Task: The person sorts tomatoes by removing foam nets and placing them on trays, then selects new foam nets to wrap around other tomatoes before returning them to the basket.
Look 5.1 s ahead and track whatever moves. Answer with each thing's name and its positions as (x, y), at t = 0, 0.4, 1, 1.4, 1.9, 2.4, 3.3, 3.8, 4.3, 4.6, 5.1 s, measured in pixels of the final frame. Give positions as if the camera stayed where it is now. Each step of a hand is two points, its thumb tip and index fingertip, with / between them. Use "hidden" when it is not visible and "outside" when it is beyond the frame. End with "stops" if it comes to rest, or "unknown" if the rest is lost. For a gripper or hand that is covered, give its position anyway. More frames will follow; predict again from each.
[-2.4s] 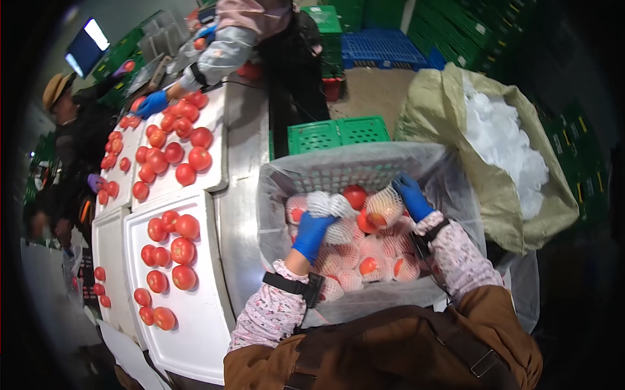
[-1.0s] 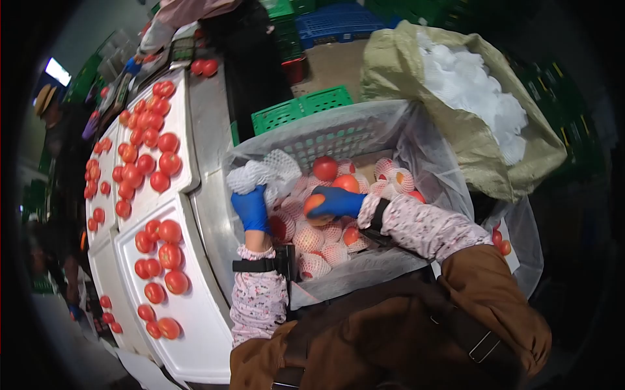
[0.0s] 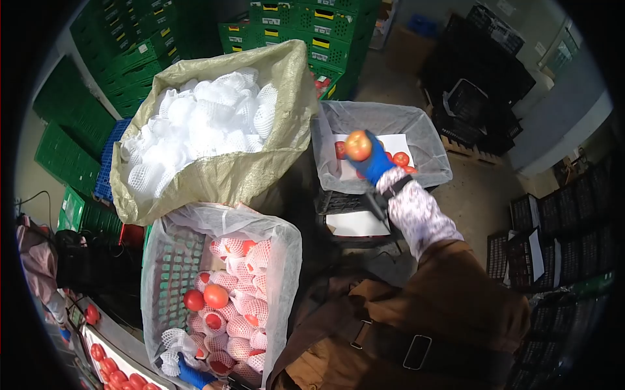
bunch of white foam nets: (176, 349) (176, 349) (167, 359) (208, 339) (183, 346) (187, 353) (175, 349) (176, 350) (176, 349) (175, 349) (185, 350)
red tomato: (216, 295) (216, 295) (216, 295) (216, 295) (216, 295) (216, 295) (216, 295) (204, 288) (213, 257) stops
yellowish tomato: hidden hidden hidden hidden hidden (210, 338) (228, 313) (202, 301) (173, 307) stops
red tomato: hidden hidden hidden hidden hidden hidden hidden hidden (226, 284) (224, 287) (200, 304)
left hand: (179, 352)/(174, 341) (177, 359)/(171, 352) (170, 367)/(162, 364) (206, 341)/(190, 331) (181, 353)/(164, 338) (183, 348)/(177, 333) (172, 356)/(168, 346) (174, 357)/(169, 348) (175, 356)/(168, 347) (175, 357)/(168, 349) (176, 358)/(174, 343)
right hand: (345, 156)/(351, 143) (239, 194)/(231, 189) (224, 246)/(220, 241) (193, 324)/(194, 324) (232, 271)/(228, 261) (191, 340)/(180, 333) (220, 296)/(213, 291) (216, 298)/(199, 289) (214, 288)/(219, 281) (210, 288)/(209, 280) (175, 305)/(170, 298)

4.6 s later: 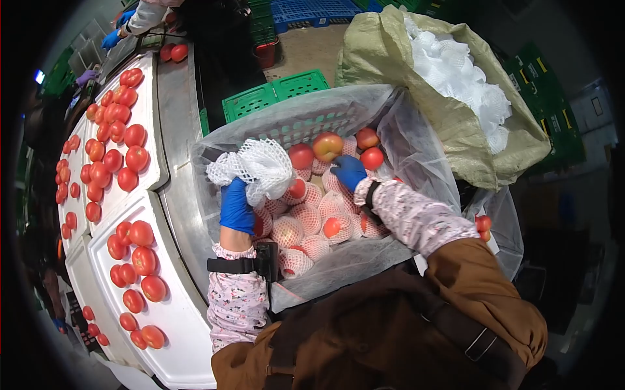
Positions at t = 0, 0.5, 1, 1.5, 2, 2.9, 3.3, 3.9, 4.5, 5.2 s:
bunch of white foam nets: (254, 168) (273, 183) (265, 173) (263, 175) (270, 188) (247, 168) (274, 188) (251, 172) (259, 171) (241, 170)
red tomato: hidden hidden (337, 205) (337, 196) (321, 177) hidden hidden (319, 176) stops
left hand: (245, 172)/(243, 158) (253, 177)/(270, 164) (247, 169)/(253, 157) (245, 169)/(247, 157) (253, 174)/(263, 162) (239, 174)/(239, 154) (268, 180)/(276, 163) (249, 179)/(250, 158) (261, 178)/(260, 155) (227, 177)/(230, 157)
right hand: (332, 168)/(335, 162) (331, 147)/(330, 137) (328, 202)/(333, 195) (341, 188)/(341, 184) (307, 160)/(301, 153) (284, 181)/(282, 178) (310, 142)/(305, 139) (338, 218)/(325, 218) (332, 134)/(327, 123) (307, 224)/(292, 205)

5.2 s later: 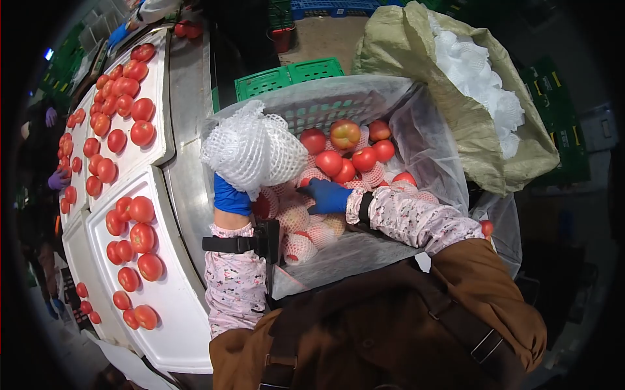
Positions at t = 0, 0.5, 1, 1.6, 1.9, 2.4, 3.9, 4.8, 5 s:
large red tomato: (317, 202) (316, 205) (317, 203) (361, 152) (379, 177) stops
bunch of white foam nets: hidden hidden hidden hidden hidden hidden (346, 139) (328, 194) (343, 163)
right hand: (314, 211)/(299, 191) (315, 200)/(314, 190) (321, 195)/(319, 190) (384, 145)/(374, 140) (388, 114)/(377, 107) (301, 207)/(296, 200) (335, 151)/(330, 149) (332, 206)/(322, 196) (349, 173)/(337, 156)

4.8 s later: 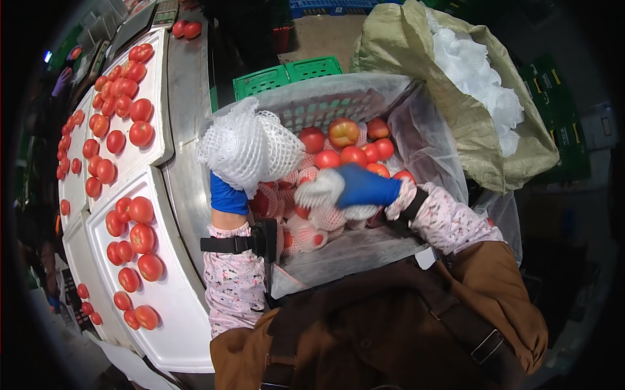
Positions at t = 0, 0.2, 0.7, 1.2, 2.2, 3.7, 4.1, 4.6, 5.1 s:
bunch of white foam nets: (249, 146) (249, 147) (249, 147) (240, 145) (239, 145) (496, 70) hidden hidden hidden
bunch of white foam nets: (327, 193) (341, 162) (317, 241) (309, 198) (352, 129) (550, 90) (441, 91) (459, 83) hidden
orange-red tomato: hidden hidden hidden hidden (311, 160) hidden (281, 185) stops
left hand: (228, 152)/(236, 133) (226, 151)/(238, 133) (237, 153)/(240, 131) (236, 150)/(226, 130) (226, 156)/(223, 135) (488, 134)/(514, 106) (465, 115)/(472, 115) (473, 122)/(476, 126) (467, 163)/(484, 142)
right hand: (331, 205)/(321, 195) (347, 171)/(335, 155) (328, 230)/(302, 227) (313, 195)/(304, 180) (345, 135)/(337, 118) (544, 95)/(543, 83) (431, 114)/(432, 97) (450, 125)/(449, 84) (510, 93)/(507, 81)

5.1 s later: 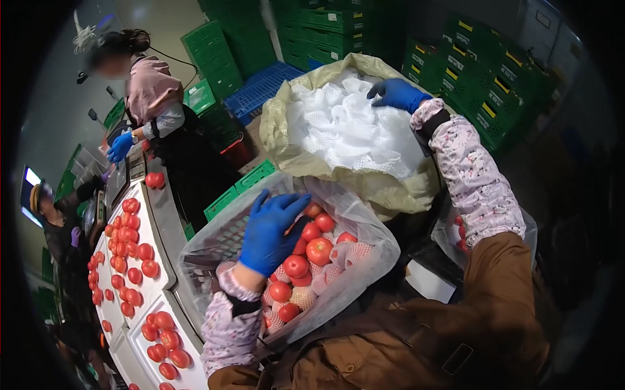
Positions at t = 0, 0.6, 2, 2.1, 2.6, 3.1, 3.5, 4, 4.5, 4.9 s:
orange-red tomato: (247, 282) (247, 282) (258, 268) stops
bunch of white foam nets: hidden hidden (241, 235) (227, 250) (182, 281) (188, 280) (192, 277) (193, 278) (200, 276) (201, 276)
red tomato: hidden hidden hidden hidden hidden hidden (249, 302) (247, 293) (260, 254) (267, 266)
left hand: (305, 223)/(310, 198) (186, 276)/(187, 271) (238, 267)/(240, 257) (228, 262)/(219, 249) (170, 277)/(171, 270) (174, 272)/(175, 267) (179, 269)/(179, 264) (183, 270)/(183, 267) (190, 266)/(189, 262) (193, 265)/(193, 259)
right hand: (373, 107)/(368, 97) (225, 263)/(230, 255) (239, 227)/(239, 224) (227, 250)/(224, 241) (225, 276)/(219, 273) (258, 306)/(241, 303) (263, 295)/(245, 293) (253, 300)/(237, 287) (261, 237)/(262, 236) (266, 265)/(254, 253)

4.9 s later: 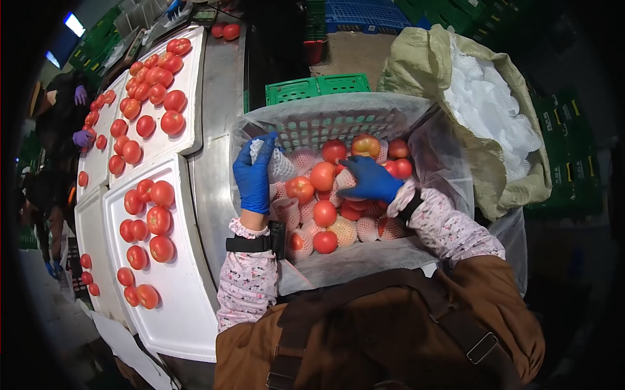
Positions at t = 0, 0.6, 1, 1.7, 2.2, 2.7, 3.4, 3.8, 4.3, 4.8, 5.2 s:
bunch of white foam nets: (273, 162) (273, 163) (273, 163) (286, 163) (306, 162) (311, 164) (307, 167) (302, 164) (312, 164) (311, 163) (307, 164)
red tomato: (346, 185) (362, 175) (374, 144) (363, 193) (363, 193) (363, 193) (363, 193) (363, 193) hidden hidden hidden
orange-red tomato: hidden hidden hidden hidden (411, 212) (400, 224) (332, 190) (329, 174) (274, 170) hidden hidden
red tomato in foam net: hidden hidden hidden hidden hidden hidden (422, 219) (410, 215) (369, 202) (350, 191) (356, 226)
large ribbed red tomato: hidden hidden hidden hidden hidden hidden (234, 8) (234, 8) (234, 8) (234, 8) (379, 82)
left hand: (271, 142)/(271, 135) (270, 142)/(271, 134) (270, 143)/(272, 136) (285, 148)/(289, 134) (308, 154)/(308, 140) (313, 157)/(313, 146) (315, 169)/(315, 154) (308, 162)/(313, 152) (315, 167)/(315, 152) (332, 185)/(329, 155) (317, 169)/(315, 152)
right hand: (347, 184)/(339, 164) (366, 141)/(367, 138) (391, 114)/(381, 112) (405, 78)/(396, 69) (411, 209)/(415, 199) (390, 215)/(391, 216) (402, 209)/(408, 201) (413, 223)/(404, 203) (390, 201)/(389, 195) (326, 171)/(321, 162) (373, 95)/(392, 70)

